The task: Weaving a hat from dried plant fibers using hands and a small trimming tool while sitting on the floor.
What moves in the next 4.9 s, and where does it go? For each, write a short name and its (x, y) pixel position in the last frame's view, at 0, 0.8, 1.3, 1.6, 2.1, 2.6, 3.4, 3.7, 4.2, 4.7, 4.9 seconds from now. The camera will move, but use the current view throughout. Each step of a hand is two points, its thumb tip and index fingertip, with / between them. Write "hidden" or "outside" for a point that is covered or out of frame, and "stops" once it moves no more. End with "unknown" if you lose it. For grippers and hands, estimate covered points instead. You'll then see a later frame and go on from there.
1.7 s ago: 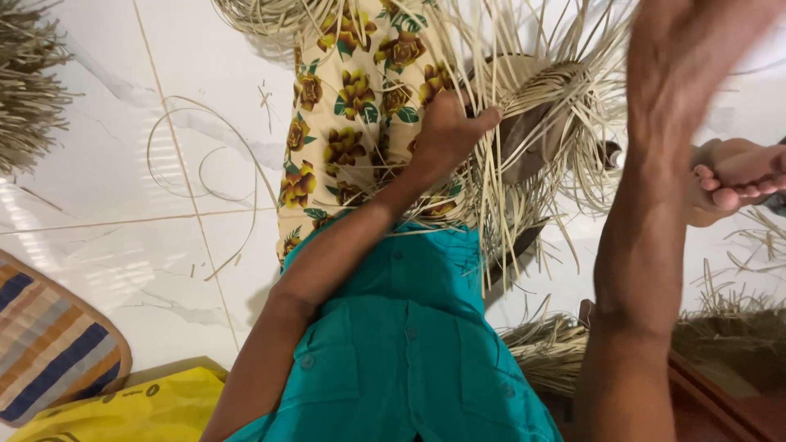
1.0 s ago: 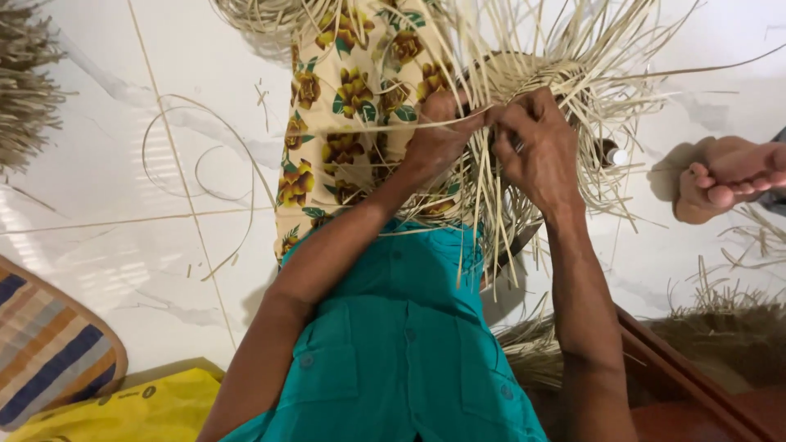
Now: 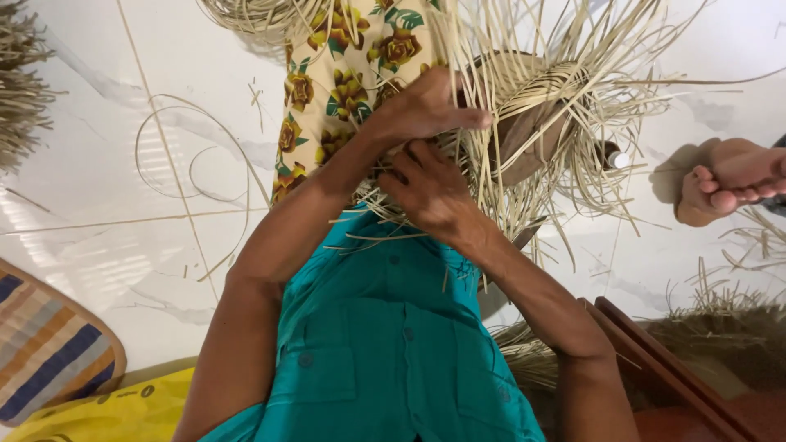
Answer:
partly woven straw hat: (528, 88) (518, 88) (521, 78) (525, 72) (525, 81) (529, 80) (536, 88) (537, 81) stops
left hand: (481, 120)/(447, 97) (454, 126)/(449, 126) (451, 122)/(453, 126) (451, 129)/(450, 125) (456, 123)/(457, 131) (463, 125)/(459, 133) (470, 125)/(447, 137) (471, 120)/(476, 117) (476, 119)/(462, 123) (482, 118)/(483, 108) (478, 116)/(482, 111)
right hand: (388, 184)/(387, 177) (460, 163)/(485, 164) (451, 133)/(461, 109) (458, 109)/(464, 103) (472, 139)/(462, 134) (477, 114)/(484, 103) (465, 99)/(471, 99) (472, 121)/(479, 120) (475, 101)/(484, 95) (477, 89)/(487, 96) (483, 103)/(492, 102)

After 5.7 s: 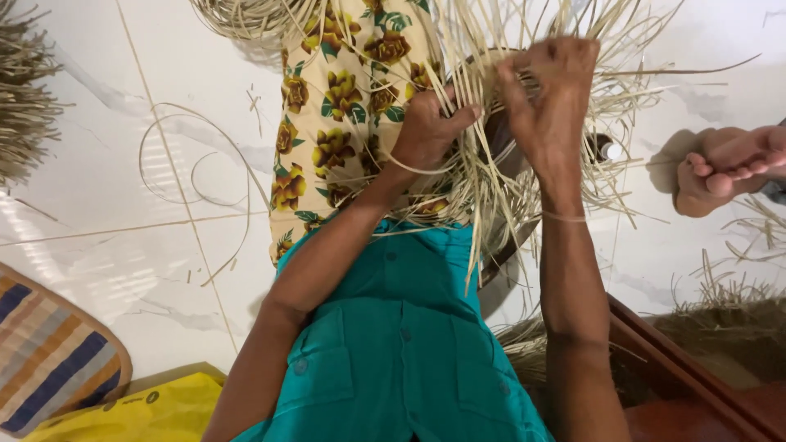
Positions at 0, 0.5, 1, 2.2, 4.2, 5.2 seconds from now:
left hand: (476, 111)/(448, 116) (480, 104)/(471, 119) (479, 107)/(462, 121) (492, 96)/(442, 123) (485, 98)/(454, 114) (483, 112)/(456, 85)
right hand: (496, 75)/(498, 72) (490, 107)/(486, 113) (496, 92)/(497, 94) (519, 106)/(519, 110) unknown

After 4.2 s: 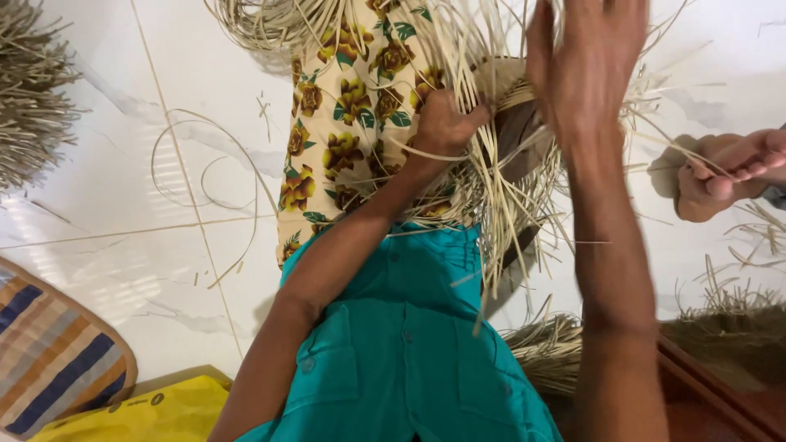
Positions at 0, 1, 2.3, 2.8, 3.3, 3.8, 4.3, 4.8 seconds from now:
partly woven straw hat: (518, 88) (536, 92) (520, 90) (524, 84) (527, 86) (527, 87) (538, 92) (531, 91)
left hand: (490, 105)/(459, 120) (488, 119)/(462, 92) (444, 126)/(446, 127) (446, 127)/(450, 128) (440, 140)/(458, 130) (450, 128)/(455, 129) (452, 127)/(449, 132) (459, 126)/(460, 123)

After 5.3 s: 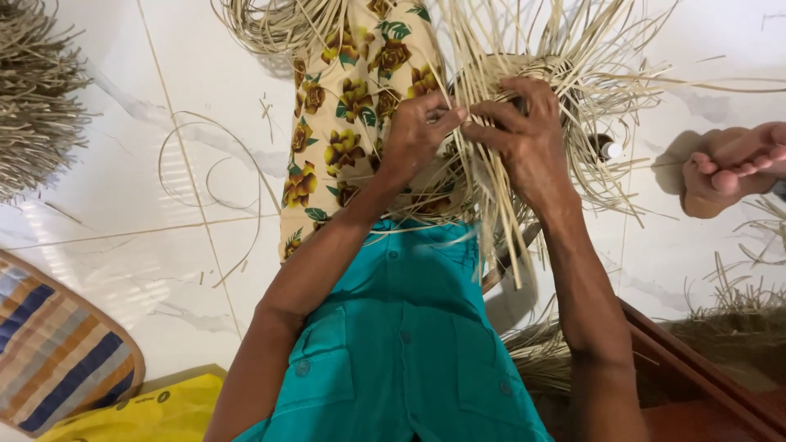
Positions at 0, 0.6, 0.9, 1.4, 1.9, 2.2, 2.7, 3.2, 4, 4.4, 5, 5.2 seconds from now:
partly woven straw hat: (528, 81) (528, 82) (530, 85) (525, 85) (523, 82) (519, 82) (518, 83) (518, 80) (520, 77) (516, 84) (497, 93) (498, 93)
left hand: (462, 116)/(465, 113) (464, 109)/(455, 128) (468, 112)/(473, 106) (468, 113)/(457, 116) (472, 105)/(443, 127) (474, 106)/(468, 84) (473, 101)/(441, 118) (475, 101)/(460, 109) (481, 94)/(445, 111) (485, 71)/(440, 90) (308, 75)/(314, 85) (308, 83)/(311, 84)
right hand: (468, 127)/(467, 130) (477, 114)/(468, 121) (467, 99)/(487, 95) (483, 88)/(485, 86) (480, 92)/(481, 94) (475, 90)/(490, 91) (491, 80)/(486, 91) (487, 90)/(481, 90) (486, 138)/(475, 129) (445, 178)/(440, 202) (428, 196)/(439, 212) (458, 198)/(491, 219)

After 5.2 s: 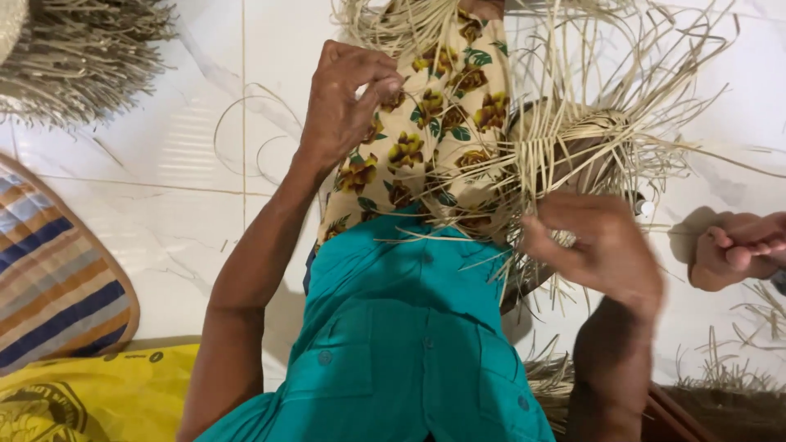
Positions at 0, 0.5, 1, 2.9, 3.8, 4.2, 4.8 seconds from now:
partly woven straw hat: (572, 133) (572, 133) (572, 133) (572, 133) (595, 124) (581, 130) (578, 134)
looped bundle of dried fibers: (403, 27) (403, 27) (368, 77) (413, 61) stops
single long fiber strand: hidden hidden outside (590, 101) (547, 139) (503, 148) (496, 152)
left hand: (399, 81)/(400, 83) (396, 94)/(395, 101) (249, 34)/(249, 42) (554, 104)/(562, 97) (535, 137)/(535, 135) (447, 148)/(445, 153) (400, 132)/(399, 133)
right hand: (522, 225)/(549, 252) (448, 120)/(430, 83) (526, 73)/(517, 48) (731, 235)/(725, 248) (562, 148)/(551, 149) (567, 154)/(569, 150) (567, 145)/(566, 147)

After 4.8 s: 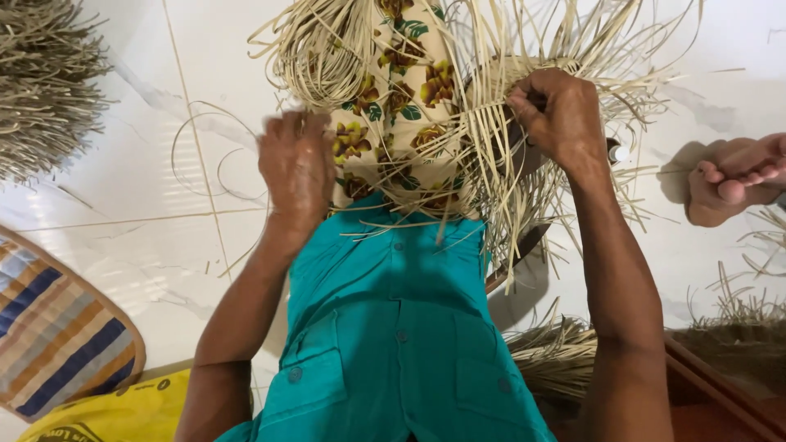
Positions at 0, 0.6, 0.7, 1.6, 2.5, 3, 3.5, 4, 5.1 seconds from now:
partly woven straw hat: (522, 88) (531, 80) (532, 79) (537, 79) (543, 81) (545, 81) stops
left hand: (334, 124)/(337, 125) (461, 110)/(461, 119) (464, 112)/(463, 125) (462, 114)/(460, 122) (467, 111)/(456, 127) (463, 111)/(470, 109) (466, 112)/(476, 111) (472, 110)/(472, 105) (485, 103)/(477, 117)
right hand: (519, 101)/(518, 104) (567, 89)/(551, 85) (591, 99)/(565, 94) (495, 126)/(475, 94) (479, 115)/(480, 119) (477, 110)/(485, 114) (484, 118)/(472, 109) (472, 89)/(471, 88) (504, 105)/(488, 106)

